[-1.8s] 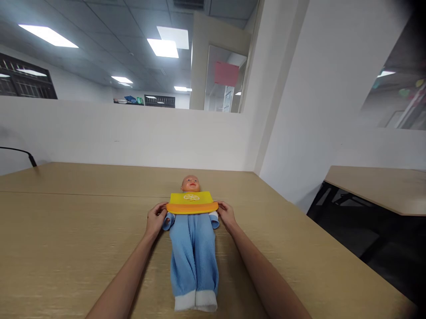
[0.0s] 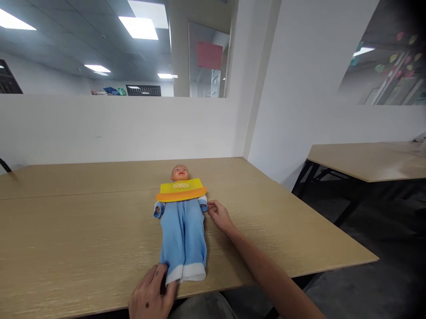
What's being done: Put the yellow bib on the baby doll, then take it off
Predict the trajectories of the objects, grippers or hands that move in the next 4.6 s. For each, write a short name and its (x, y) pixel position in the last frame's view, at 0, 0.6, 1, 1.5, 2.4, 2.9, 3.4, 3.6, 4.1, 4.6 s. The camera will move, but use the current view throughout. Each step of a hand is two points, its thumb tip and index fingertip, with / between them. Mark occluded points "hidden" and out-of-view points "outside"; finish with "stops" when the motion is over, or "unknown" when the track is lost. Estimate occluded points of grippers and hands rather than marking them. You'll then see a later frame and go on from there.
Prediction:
left hand: (169, 273)/(168, 269) (164, 272)/(163, 262) (166, 272)/(168, 264) (168, 276)/(168, 261) (189, 295)/(191, 278) (191, 300)/(192, 280) (196, 299)/(196, 279) (198, 294)/(194, 274) (185, 272)/(190, 261) (181, 275)/(189, 267)

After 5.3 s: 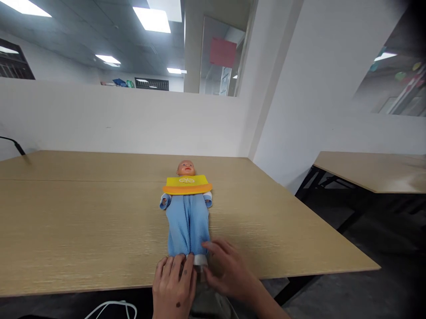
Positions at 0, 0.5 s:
right hand: (207, 264)/(201, 246) (201, 261)/(193, 259)

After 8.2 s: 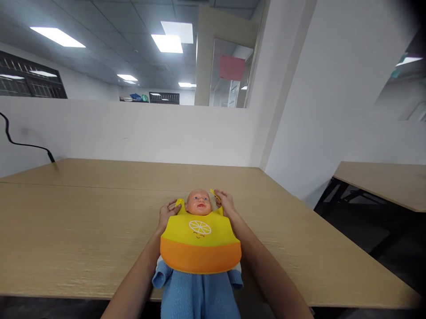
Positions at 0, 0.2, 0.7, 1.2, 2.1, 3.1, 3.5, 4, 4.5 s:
yellow bib with orange pocket: (200, 239) (200, 239) (201, 239) (211, 221) (255, 206) (257, 224) (258, 228) stops
left hand: (183, 204)/(178, 201) (180, 200)/(179, 201) (181, 205)/(180, 201) (177, 201)/(178, 204) (179, 208)/(180, 204) (180, 209)/(182, 208) (180, 210)/(182, 209) (175, 238)/(177, 229) (158, 273)/(163, 258)
right hand: (216, 189)/(214, 192) (211, 186)/(212, 183) (179, 200)/(179, 198) (209, 166)/(216, 163) (257, 158)/(258, 155) unknown

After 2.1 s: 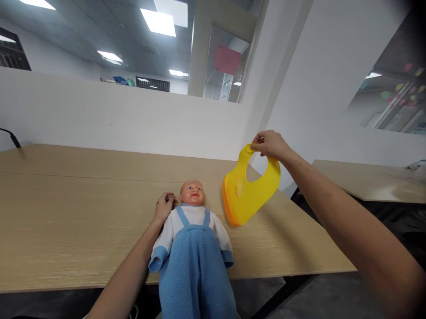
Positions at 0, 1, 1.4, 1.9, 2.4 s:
yellow bib with orange pocket: (247, 195) (246, 211) (245, 216) stops
left hand: (172, 198)/(174, 194) (173, 199)/(175, 198) (173, 200)/(175, 199) (171, 225)/(172, 217) (155, 258)/(159, 244)

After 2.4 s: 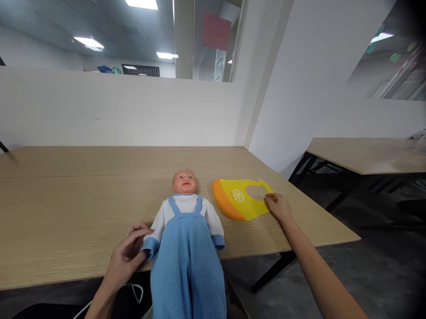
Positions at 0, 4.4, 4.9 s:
baby doll in blue overalls: (186, 239) (185, 188) (188, 195)
left hand: (149, 246)/(153, 233) (174, 221)/(177, 215) unknown
right hand: (267, 197)/(266, 197) (193, 153)/(184, 157) (192, 154)/(183, 160)

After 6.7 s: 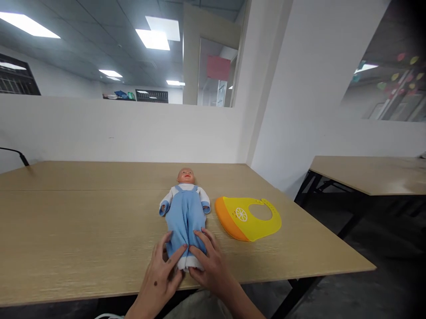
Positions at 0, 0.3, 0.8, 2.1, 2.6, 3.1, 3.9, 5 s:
yellow bib with orange pocket: (246, 217) (246, 217) (246, 217) (246, 217) (246, 217) (246, 217) (242, 217) (210, 253)
left hand: (174, 265)/(184, 246) (174, 263)/(187, 251) (174, 265)/(186, 254) (175, 264)/(186, 255) (170, 269)/(174, 255) (167, 269)/(167, 263) (167, 267)/(168, 254) (155, 243)/(172, 241)
right hand: (193, 263)/(189, 250) (192, 265)/(189, 250) (191, 266)/(189, 253) (193, 263)/(190, 255) (223, 255)/(222, 239) (288, 230)/(290, 228) (264, 212)/(263, 209) (232, 188)/(223, 194)

